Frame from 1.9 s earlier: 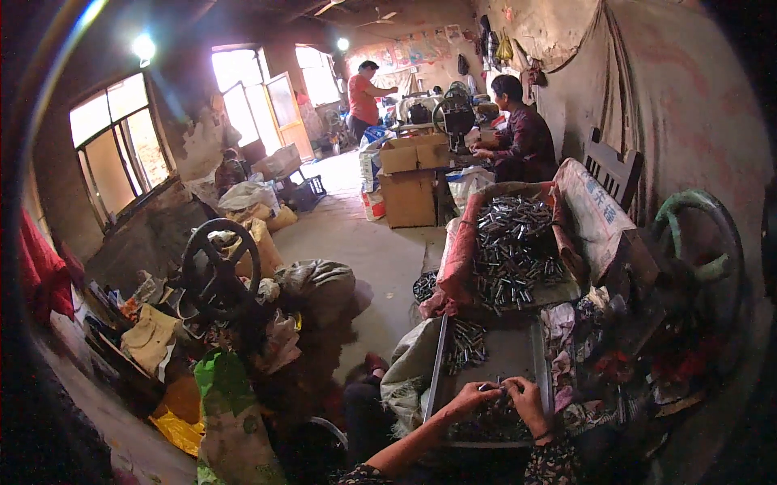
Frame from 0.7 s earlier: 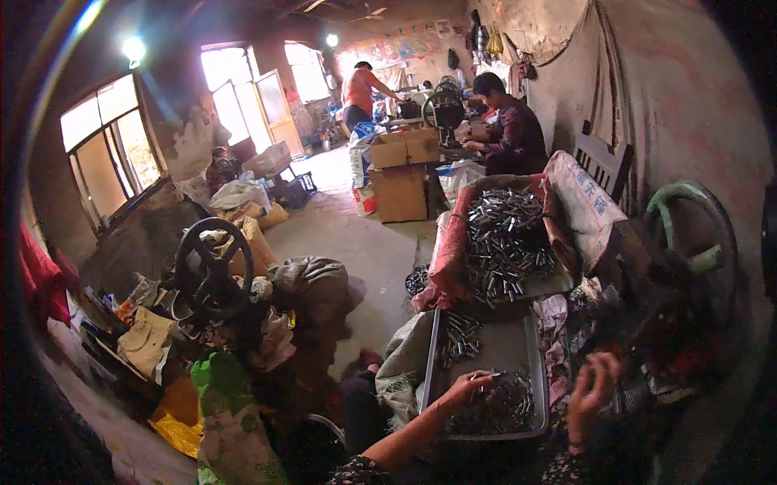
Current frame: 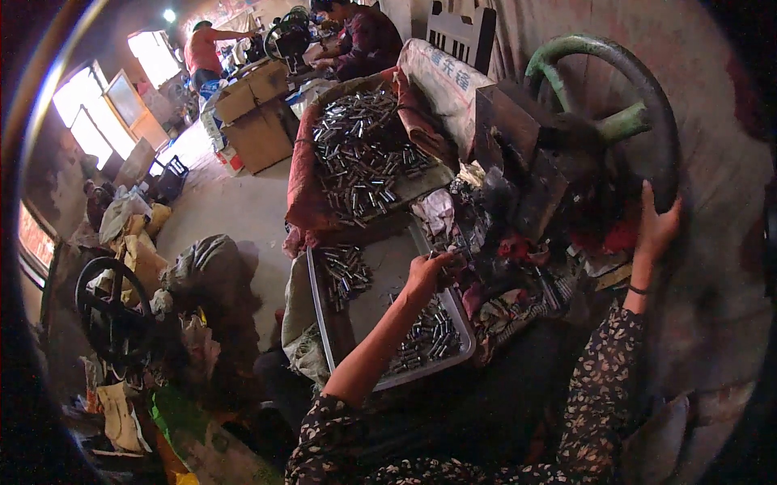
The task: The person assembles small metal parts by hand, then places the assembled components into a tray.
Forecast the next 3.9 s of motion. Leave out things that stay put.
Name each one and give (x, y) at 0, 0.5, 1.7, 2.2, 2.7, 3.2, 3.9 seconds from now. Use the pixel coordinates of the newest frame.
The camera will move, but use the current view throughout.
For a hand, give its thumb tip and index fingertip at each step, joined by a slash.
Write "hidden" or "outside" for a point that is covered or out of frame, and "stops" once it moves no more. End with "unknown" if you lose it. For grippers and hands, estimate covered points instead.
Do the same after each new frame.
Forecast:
handful of small metal parts: (444, 259) (459, 244) (473, 230) (375, 294) (378, 313) (339, 312) (338, 319)
left hand: (448, 252)/(452, 258) (467, 233)/(469, 247) (481, 228)/(472, 232) (368, 286)/(378, 279) (354, 296)/(378, 292) (318, 298)/(333, 291) (318, 304)/(328, 297)
right hand: (650, 181)/(674, 180) (658, 157)/(679, 152) (653, 161)/(677, 158) (410, 271)/(402, 256) (387, 271)/(379, 262) (385, 261)/(381, 261) (386, 267)/(383, 264)

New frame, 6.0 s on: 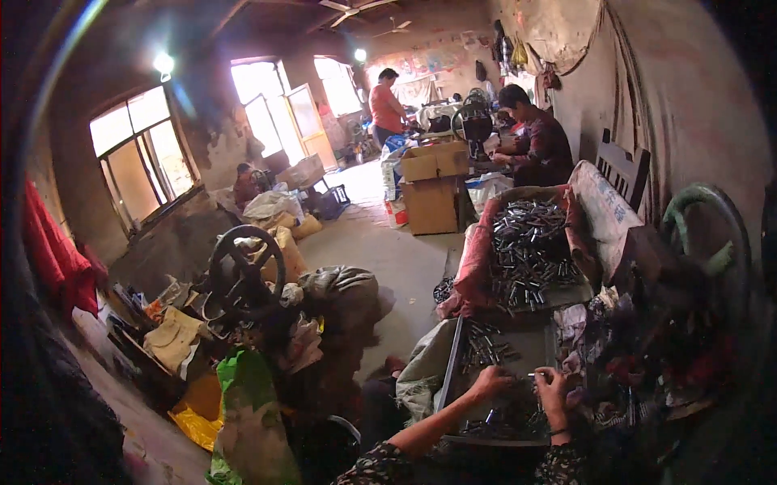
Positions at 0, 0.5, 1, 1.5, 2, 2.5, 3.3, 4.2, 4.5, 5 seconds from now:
handful of small metal parts: (500, 383) (485, 381) (479, 383) (310, 218) (475, 350) (494, 393) (486, 382) (505, 360) (504, 362) (508, 384)
small shiny metal sleeve: (534, 375) (534, 375) (534, 375) (517, 379) (541, 380) (533, 379) (542, 375) (540, 379) (538, 381) (525, 381)
left hand: (510, 380)/(506, 379) (488, 363)/(497, 368) (481, 363)/(490, 369) (302, 200)/(308, 202) (480, 328)/(488, 341) (499, 374)/(507, 377) (496, 377)/(498, 376) (511, 361)/(509, 351) (509, 363)/(506, 356) (517, 381)/(519, 380)
right hand: (537, 375)/(538, 373) (535, 377)/(534, 372) (535, 376)/(533, 371) (514, 381)/(519, 371) (537, 380)/(539, 378) (532, 383)/(535, 372) (544, 372)/(541, 371) (543, 377)/(541, 376) (541, 379)/(539, 378) (536, 378)/(535, 378)

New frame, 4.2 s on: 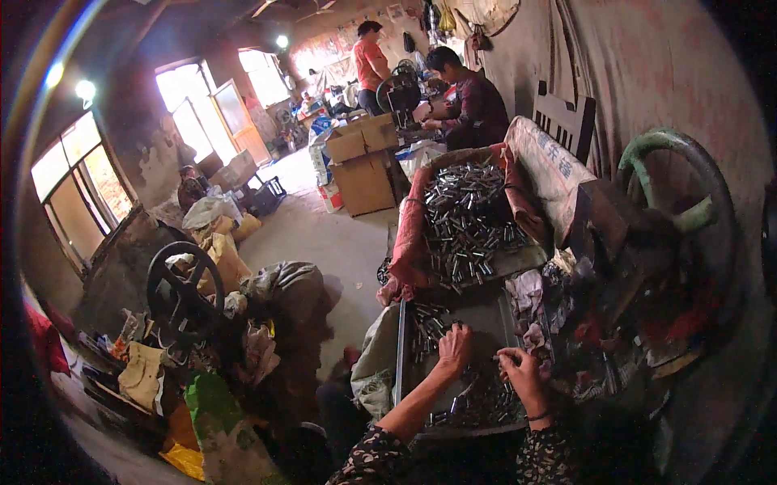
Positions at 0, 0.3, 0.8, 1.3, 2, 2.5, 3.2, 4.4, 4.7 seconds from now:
handful of small metal parts: (459, 339) (459, 340) (465, 369) (461, 369) (466, 381) (476, 389) (475, 385) (489, 380) (486, 380)
small shiny metal sleeve: (499, 358) (497, 361) (483, 362) (481, 361) (484, 374) (489, 383) (485, 379) hidden hidden
left hand: (465, 339)/(462, 329) (464, 341)/(460, 334) (474, 364)/(476, 362) (471, 366)/(474, 364) (475, 377)/(479, 375) (489, 386)/(491, 382) (486, 381)/(488, 377) (496, 379)/(498, 373) (494, 379)/(498, 374)
right hand: (502, 356)/(500, 354) (500, 358)/(498, 356) (495, 358)/(494, 357) (490, 357)/(489, 358) (494, 368)/(492, 368) (567, 353)/(567, 353) (589, 329)/(592, 330) (513, 372)/(514, 370) (522, 371)/(517, 371)

